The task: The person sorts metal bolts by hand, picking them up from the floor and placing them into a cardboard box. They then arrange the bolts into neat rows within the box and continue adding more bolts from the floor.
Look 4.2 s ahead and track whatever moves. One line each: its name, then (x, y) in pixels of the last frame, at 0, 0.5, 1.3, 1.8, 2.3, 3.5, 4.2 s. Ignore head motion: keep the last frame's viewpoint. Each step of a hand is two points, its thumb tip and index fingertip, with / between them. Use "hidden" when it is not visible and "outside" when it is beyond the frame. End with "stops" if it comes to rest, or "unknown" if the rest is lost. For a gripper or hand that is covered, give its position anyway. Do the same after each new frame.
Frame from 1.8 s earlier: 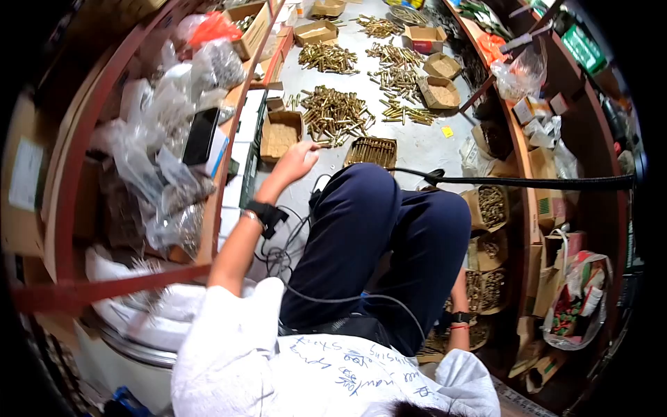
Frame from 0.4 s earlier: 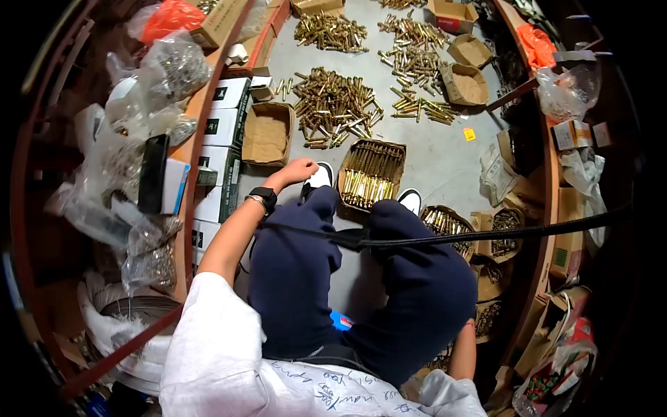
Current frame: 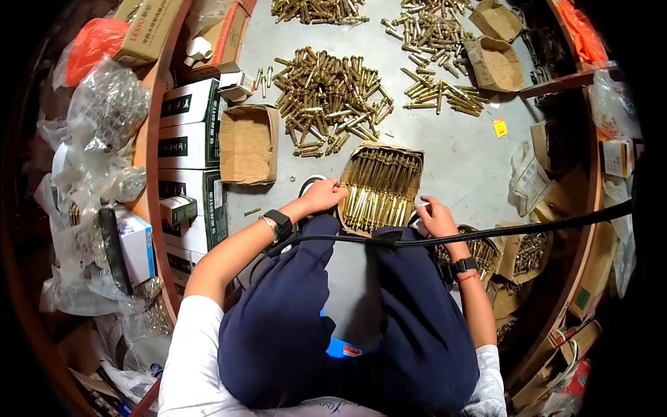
left hand: (344, 189)/(337, 185) (349, 188)/(345, 189) (308, 190)/(306, 174) (261, 260)/(258, 232) (287, 270)/(288, 271) (281, 290)/(282, 290) (246, 223)/(246, 219)
right hand: (419, 203)/(422, 200) (410, 202)/(413, 202) (453, 263)/(452, 260) (446, 339)/(448, 334) (423, 358)/(427, 354) (430, 318)/(435, 316) (474, 289)/(471, 288)

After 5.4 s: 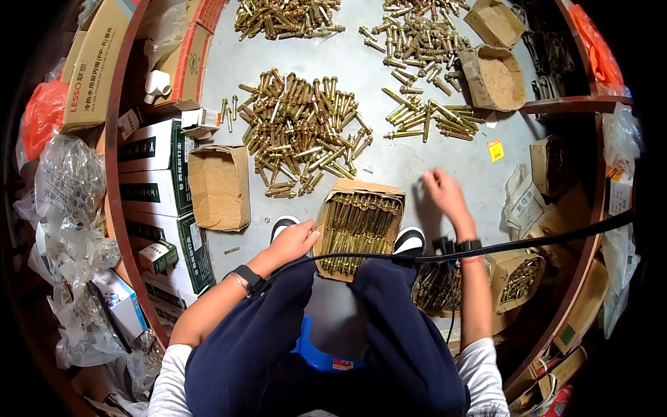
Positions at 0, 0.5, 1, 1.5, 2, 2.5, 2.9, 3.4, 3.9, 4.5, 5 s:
left hand: (318, 230)/(309, 229) (286, 225)/(284, 213) (139, 382)/(134, 354) outside outside outside outside outside/(264, 416) (252, 387)/(253, 379) (304, 209)/(305, 209) (325, 220)/(326, 218)
right hand: (426, 172)/(428, 177) (427, 162)/(429, 146) outside outside outside outside outside outside outside (506, 208)/(502, 207) (409, 143)/(406, 136)

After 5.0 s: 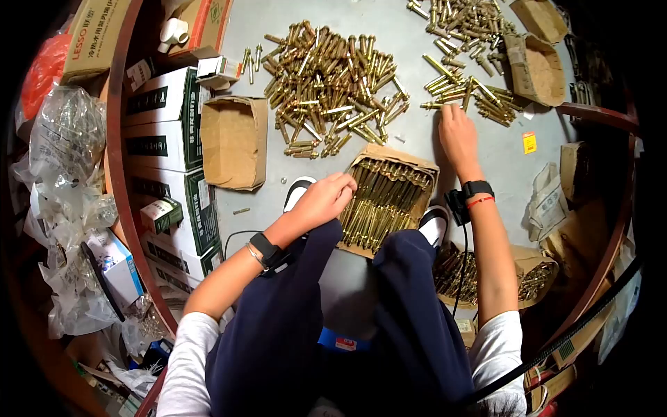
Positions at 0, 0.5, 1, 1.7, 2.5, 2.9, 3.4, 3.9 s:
single brass bolt: (438, 105) (446, 116) (367, 218) hidden hidden hidden hidden hidden
left hand: (350, 186)/(351, 184) (352, 186)/(353, 183) (356, 205)/(351, 204) (364, 209)/(358, 208) (363, 204)/(358, 203) (363, 203)/(358, 203) (359, 200)/(355, 199) (353, 195)/(351, 193)
right hand: (447, 116)/(445, 109) (450, 124)/(452, 122) (379, 228)/(379, 225) (474, 103)/(482, 92) (460, 102)/(457, 95) (464, 91)/(475, 94) (456, 75)/(469, 89) (456, 77)/(472, 92)

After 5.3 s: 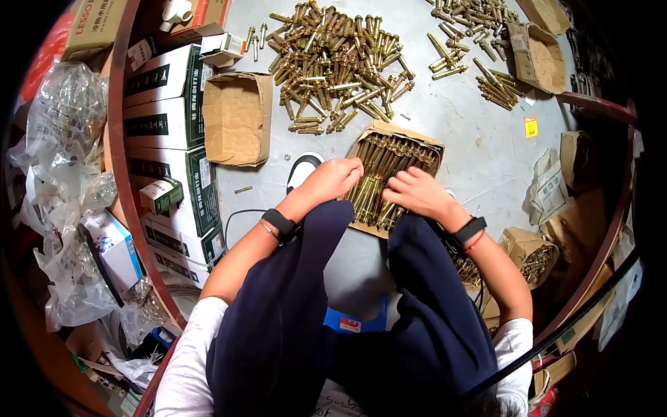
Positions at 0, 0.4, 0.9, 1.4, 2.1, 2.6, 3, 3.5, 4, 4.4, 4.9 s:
handful of brass bolts: (390, 204) (380, 209) (387, 206) (400, 203) (408, 206) (412, 206) hidden hidden hidden hidden hidden
left hand: (358, 170)/(358, 169) (358, 169)/(358, 168) (376, 199)/(382, 187) (381, 234)/(393, 208) (391, 224)/(407, 199) (391, 230)/(411, 201) (346, 180)/(355, 148) outside outside/(274, 416) (295, 393)/(297, 386) (269, 398)/(268, 391)
right hand: (398, 195)/(394, 193) (384, 208)/(380, 206) (399, 219)/(388, 209) (402, 226)/(401, 222) (411, 230)/(411, 227) (415, 228)/(410, 222) (500, 270)/(513, 263) outside outside/(322, 410) (325, 406)/(323, 397) outside

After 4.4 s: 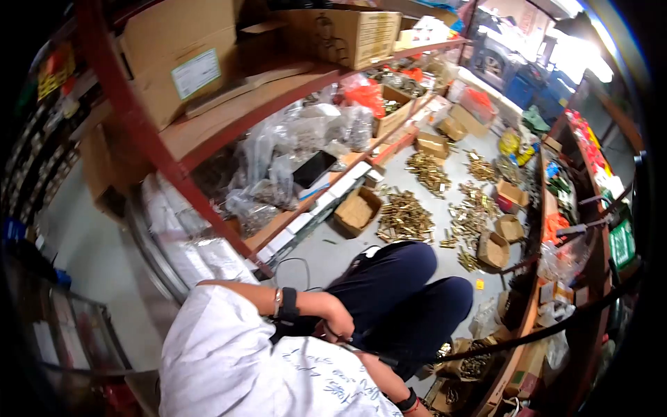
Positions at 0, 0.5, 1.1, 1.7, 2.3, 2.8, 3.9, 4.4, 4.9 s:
left hand: (328, 342)/(327, 341) (287, 345)/(287, 340) (284, 339)/(280, 334) (433, 207)/(428, 208) (422, 247)/(420, 248) (403, 236)/(401, 237) stops
right hand: (350, 362)/(348, 356) (329, 359)/(322, 351) (314, 340)/(307, 336) (497, 284)/(493, 286) (440, 256)/(445, 253) (462, 243)/(465, 242) (454, 252)/(456, 254) (454, 245)/(450, 235) (450, 248)/(452, 244)

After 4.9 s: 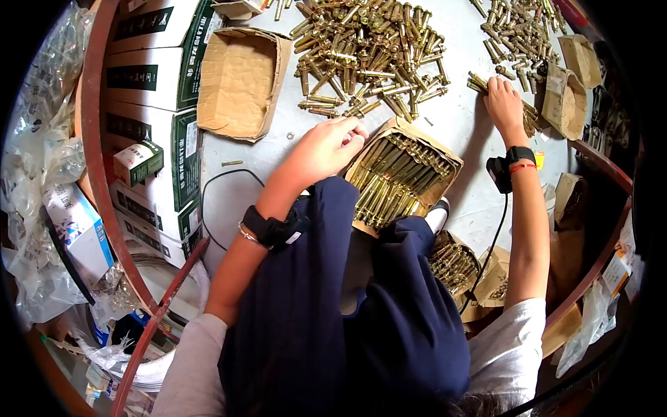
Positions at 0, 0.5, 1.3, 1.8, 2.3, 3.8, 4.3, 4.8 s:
small bundle of brass bolts: (484, 85) (480, 140) (405, 214) (403, 214) (411, 216) hidden hidden hidden
bunch of long brass bolts: (529, 118) (529, 118) (529, 118) (529, 118) (529, 118) (513, 113) (506, 125) (482, 170)
left hand: (360, 136)/(360, 133) (365, 147)/(366, 145) (401, 206)/(396, 199) (405, 203)/(400, 186) (411, 219)/(432, 201) (409, 156)/(413, 130) (398, 140)/(402, 120) (385, 145)/(394, 134)
right hand: (488, 92)/(493, 83) (471, 148)/(475, 149) (397, 226)/(402, 240) (407, 221)/(410, 231) (402, 227)/(408, 239) (522, 128)/(523, 104) (513, 134)/(516, 124) (483, 180)/(487, 173)

